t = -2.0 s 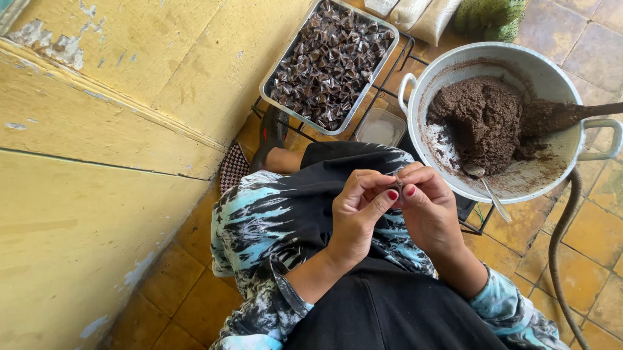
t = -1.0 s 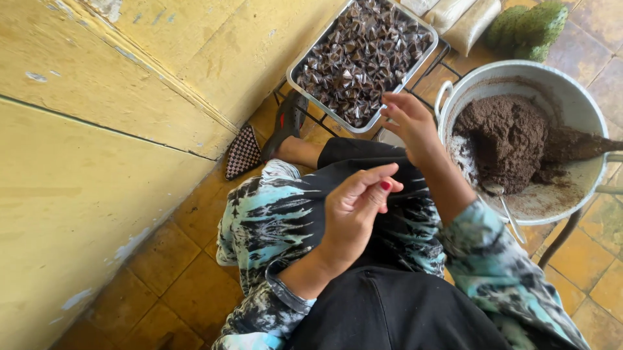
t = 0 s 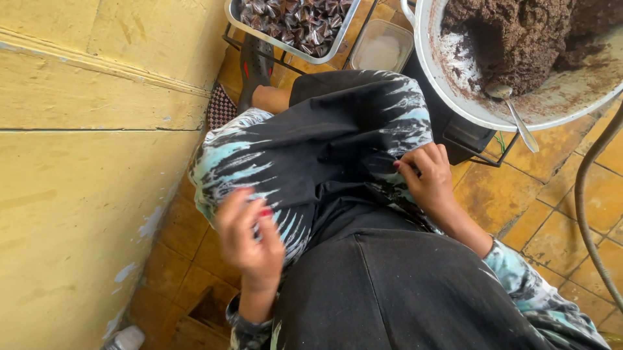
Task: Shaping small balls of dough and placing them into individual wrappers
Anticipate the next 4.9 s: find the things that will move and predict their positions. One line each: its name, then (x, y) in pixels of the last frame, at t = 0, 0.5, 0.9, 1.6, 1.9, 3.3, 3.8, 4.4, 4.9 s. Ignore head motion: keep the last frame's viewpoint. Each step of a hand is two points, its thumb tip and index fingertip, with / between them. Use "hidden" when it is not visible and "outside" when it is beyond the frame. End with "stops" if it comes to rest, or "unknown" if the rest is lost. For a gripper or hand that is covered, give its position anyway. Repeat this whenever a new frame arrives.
metal spoon: (512, 111) (512, 111) (512, 111) (512, 111) (509, 104) (473, 40) (472, 47) (468, 57) (478, 74)
clear plastic dough wrapper: hidden (384, 166) (391, 169) (366, 160) (377, 169) (370, 164) (376, 170) (377, 169) (373, 157)
left hand: (264, 205)/(263, 197) (374, 170)/(378, 162) (379, 170)/(380, 168) (355, 157)/(357, 150) (367, 166)/(366, 167) (362, 167)/(364, 166) (365, 172)/(368, 168) (368, 176)/(373, 168) (368, 159)/(372, 141)
right hand: (395, 162)/(405, 163) (387, 177)/(399, 165) (402, 161)/(404, 162) (399, 164)/(415, 138) (497, 145)/(514, 127) (486, 52)/(480, 43) (483, 58)/(476, 53) (484, 73)/(475, 68) (498, 99)/(484, 80)

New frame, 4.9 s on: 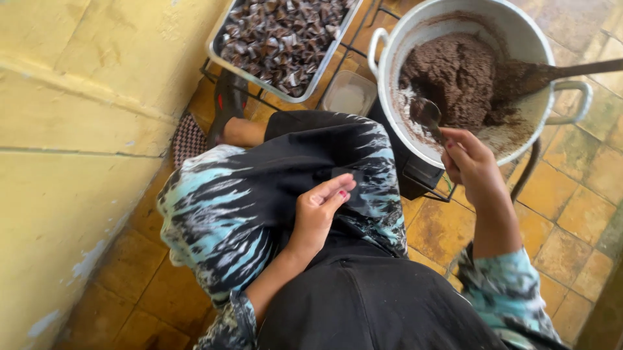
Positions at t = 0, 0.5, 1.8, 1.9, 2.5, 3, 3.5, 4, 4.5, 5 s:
metal spoon: (434, 124) (378, 169) (461, 153) (467, 158) stops
clear plastic dough wrapper: (350, 191) (354, 167) (357, 171) (354, 172) (359, 183) (360, 187) (353, 182) (348, 179) (341, 207) (336, 193)
left hand: (346, 192)/(350, 176) (359, 182)/(346, 151) (331, 171)/(336, 158) (334, 172)/(337, 158) (345, 176)/(349, 172) (344, 180)/(351, 177) (357, 193)/(356, 170) (344, 188)/(341, 167) (332, 200)/(339, 195) (326, 205)/(319, 170)
right hand: (452, 146)/(440, 130) (403, 194)/(394, 176) (449, 155)/(446, 148) (409, 173)/(400, 163) (369, 193)/(369, 180) (381, 190)/(365, 179) (376, 183)/(364, 170) (362, 188)/(363, 184) (352, 189)/(348, 194) (364, 221)/(367, 203)

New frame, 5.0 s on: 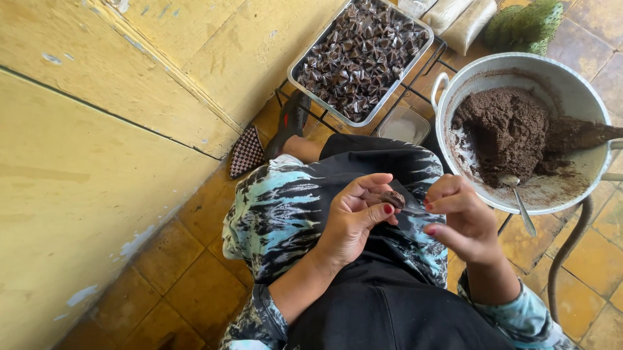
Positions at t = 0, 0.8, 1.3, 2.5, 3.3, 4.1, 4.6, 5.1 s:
clear plastic dough wrapper: (401, 200) (409, 216) (402, 218) (396, 199) stops
left hand: (391, 209)/(387, 179) (401, 221)/(403, 205) (394, 219)/(400, 206) (380, 202)/(391, 189) (385, 200)/(387, 195) (382, 200)/(384, 192) (382, 200)/(384, 192) (383, 206)/(384, 199)
right hand: (425, 229)/(430, 213) (422, 218)/(424, 191) (423, 223)/(376, 186) (394, 212)/(401, 204) (407, 207)/(405, 185) (399, 209)/(400, 193) (397, 207)/(398, 195) (397, 213)/(398, 199)

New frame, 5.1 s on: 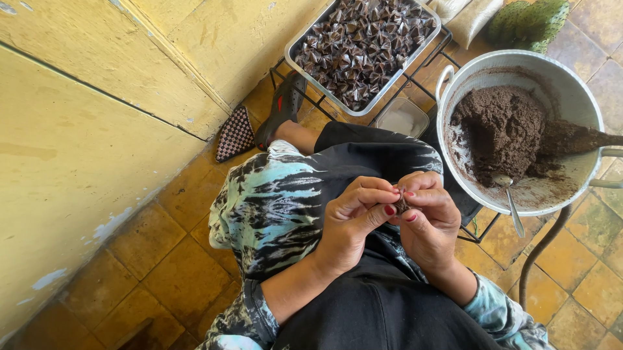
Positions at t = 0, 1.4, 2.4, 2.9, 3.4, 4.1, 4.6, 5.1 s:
metal spoon: (509, 199) (509, 199) (509, 199) (509, 199) (509, 199) (509, 199) (515, 195) (498, 144)
clear plastic dough wrapper: (401, 201) (403, 201) (374, 172) hidden hidden hidden hidden hidden
left hand: (391, 205)/(393, 197) (395, 206)/(396, 192) (357, 176)/(359, 164) (351, 176)/(357, 170) (385, 182)/(395, 184) (408, 214)/(414, 209) (413, 208)/(416, 207) (413, 210)/(423, 211)
right hand: (405, 212)/(407, 198) (407, 208)/(407, 200) (389, 167)/(380, 161) (365, 90)/(366, 76) (415, 214)/(435, 188) (411, 220)/(419, 202) (524, 219)/(526, 207) (500, 160)/(500, 150)

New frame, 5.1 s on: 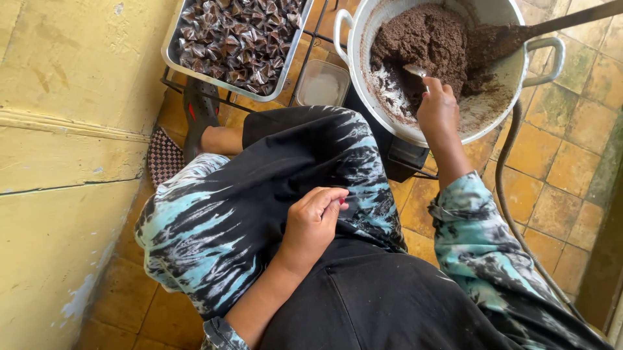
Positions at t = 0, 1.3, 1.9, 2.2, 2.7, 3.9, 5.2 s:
metal spoon: (422, 78) (410, 82) (408, 86) (397, 90) (387, 88) (397, 99) (349, 168)
clear plastic dough wrapper: (350, 199) hidden hidden hidden hidden (336, 183) (318, 165)
left hand: (338, 196)/(348, 194) (335, 200)/(347, 199) (333, 199)/(345, 197) (336, 200)/(346, 197) (333, 199)/(346, 190) (330, 197)/(342, 184) (318, 180)/(301, 151)
right hand: (428, 96)/(426, 84) (421, 98)/(417, 89) (420, 99)/(417, 90) (412, 102)/(408, 93) (402, 103)/(398, 90) (417, 117)/(410, 104) (371, 187)/(367, 168)

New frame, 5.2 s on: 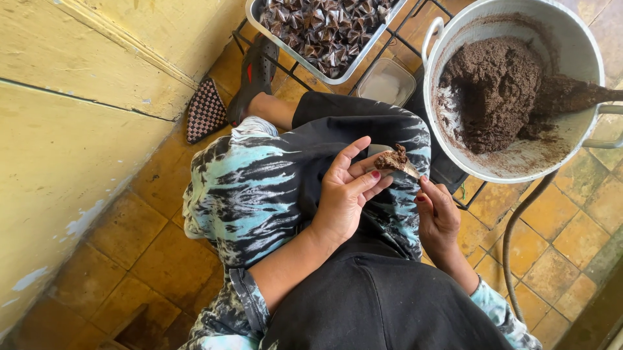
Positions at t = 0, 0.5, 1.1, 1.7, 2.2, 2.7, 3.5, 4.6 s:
metal spoon: (409, 170) (428, 173) (430, 175) (481, 154) (483, 170) stops
clear plastic dough wrapper: (382, 157) (384, 164) (383, 165) (386, 168) (391, 175) (392, 186) (399, 190) (408, 200)
left hand: (378, 172)/(368, 139) (375, 174)/(366, 141) (373, 176)/(367, 141) (367, 169)/(367, 146) (372, 169)/(379, 158) (375, 174)/(382, 172) (401, 202)/(403, 176) (399, 200)/(400, 184)
right hand: (419, 195)/(423, 175) (439, 191)/(437, 177) (443, 193)/(441, 178) (486, 160)/(485, 148) (403, 188)/(403, 174) (409, 192)/(402, 177) (421, 194)/(416, 172) (422, 206)/(420, 203)

